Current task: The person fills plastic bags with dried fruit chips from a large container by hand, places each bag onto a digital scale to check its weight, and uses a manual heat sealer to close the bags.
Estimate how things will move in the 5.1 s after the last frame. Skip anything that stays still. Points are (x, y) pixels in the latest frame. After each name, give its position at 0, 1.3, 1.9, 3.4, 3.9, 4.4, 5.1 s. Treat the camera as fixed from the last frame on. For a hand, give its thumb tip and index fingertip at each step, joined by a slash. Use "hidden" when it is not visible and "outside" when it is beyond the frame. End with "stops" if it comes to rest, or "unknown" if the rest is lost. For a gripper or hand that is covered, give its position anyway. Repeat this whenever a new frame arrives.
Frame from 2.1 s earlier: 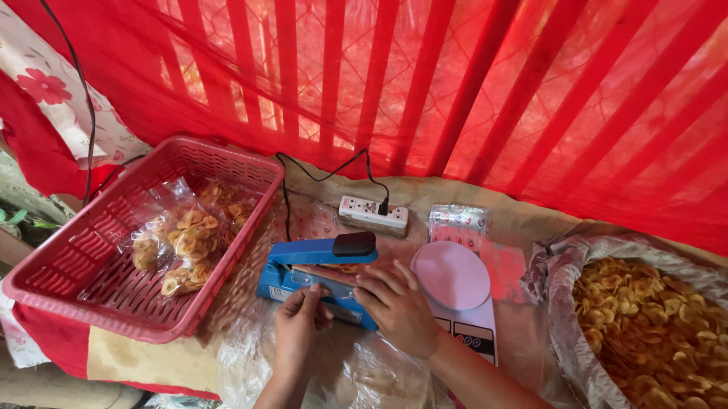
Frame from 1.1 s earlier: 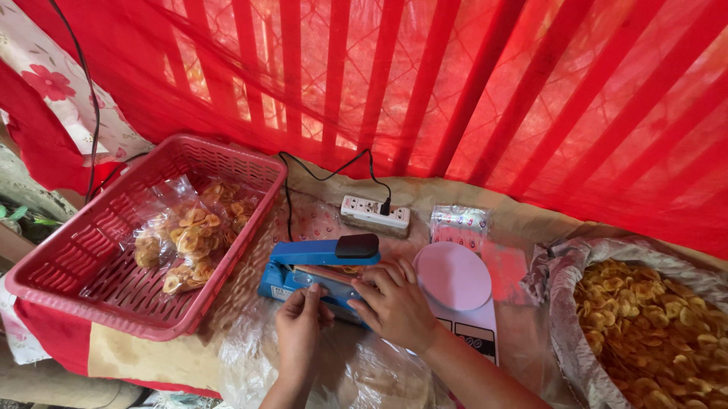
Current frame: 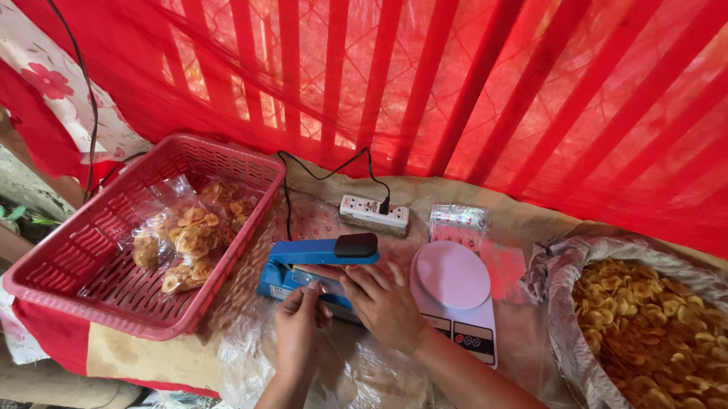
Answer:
clear bag filled with chips: (331, 278) (329, 278) (315, 276) (329, 277) (330, 277) (339, 273) (335, 255)
right hand: (352, 301)/(345, 277) (340, 317)/(340, 269) (319, 298)/(309, 264) (352, 311)/(346, 271) (347, 307)/(347, 268) (370, 276)/(366, 263) (362, 288)/(353, 263)

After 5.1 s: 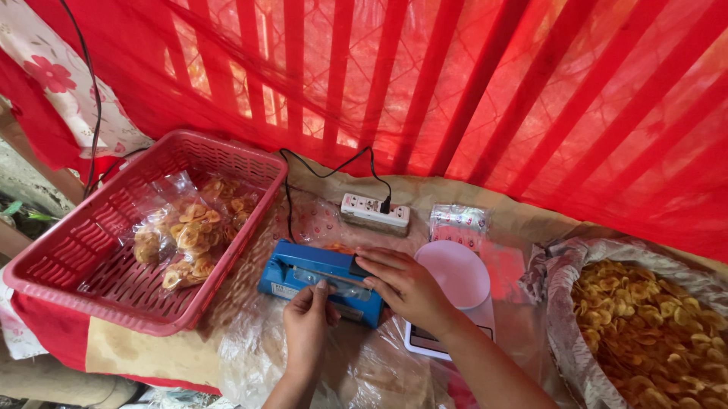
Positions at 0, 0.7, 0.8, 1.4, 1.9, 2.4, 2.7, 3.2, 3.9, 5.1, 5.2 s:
clear bag filled with chips: (338, 252) (340, 251) (340, 251) (338, 252) (339, 251) (337, 249) (338, 278) (338, 279) (339, 255) stops
right hand: (366, 285)/(357, 260) (368, 283)/(361, 263) (369, 281)/(361, 263) (371, 282)/(359, 264) (380, 286)/(361, 264) (373, 284)/(358, 262) (372, 277)/(352, 254) (369, 272)/(348, 252) (375, 290)/(354, 265) (379, 294)/(359, 271) (381, 295)/(358, 271)

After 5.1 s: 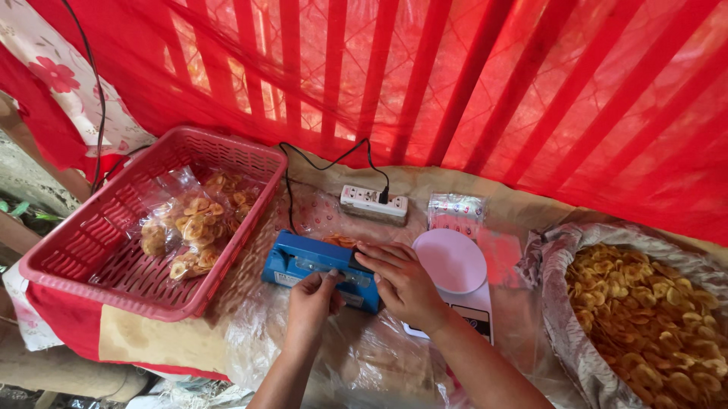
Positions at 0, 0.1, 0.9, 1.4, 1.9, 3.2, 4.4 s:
clear bag filled with chips: (340, 243) (340, 243) (340, 241) (347, 265) hidden (457, 291) (213, 226)
left hand: (333, 270)/(344, 282) (333, 270)/(344, 282) (339, 273)/(347, 283) (341, 267)/(352, 277) (433, 274)/(436, 283) (440, 285)/(445, 281) (186, 196)/(139, 171)
right hand: (378, 277)/(358, 255) (380, 278)/(357, 256) (378, 275)/(358, 253) (367, 246)/(351, 224) (445, 281)/(420, 253) (449, 290)/(441, 279) (514, 304)/(501, 293)

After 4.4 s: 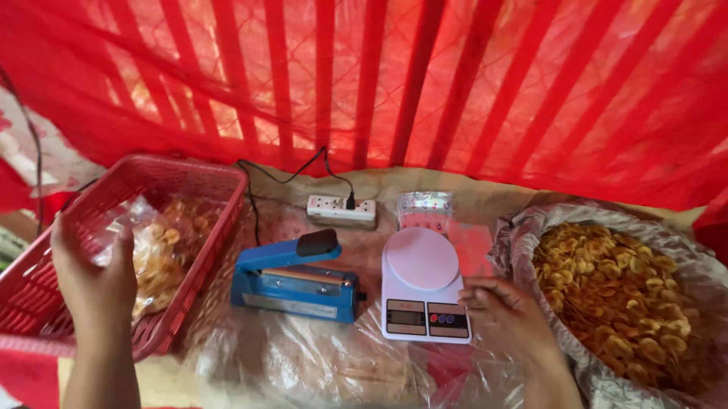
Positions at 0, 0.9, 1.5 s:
empty clear plastic bag: (483, 284) (480, 230) (472, 230)
left hand: (126, 228)/(68, 208) (423, 247)/(428, 233) (446, 263)/(448, 261)
right hand: (482, 294)/(469, 285) (491, 225)/(478, 218) (494, 232)/(481, 214)

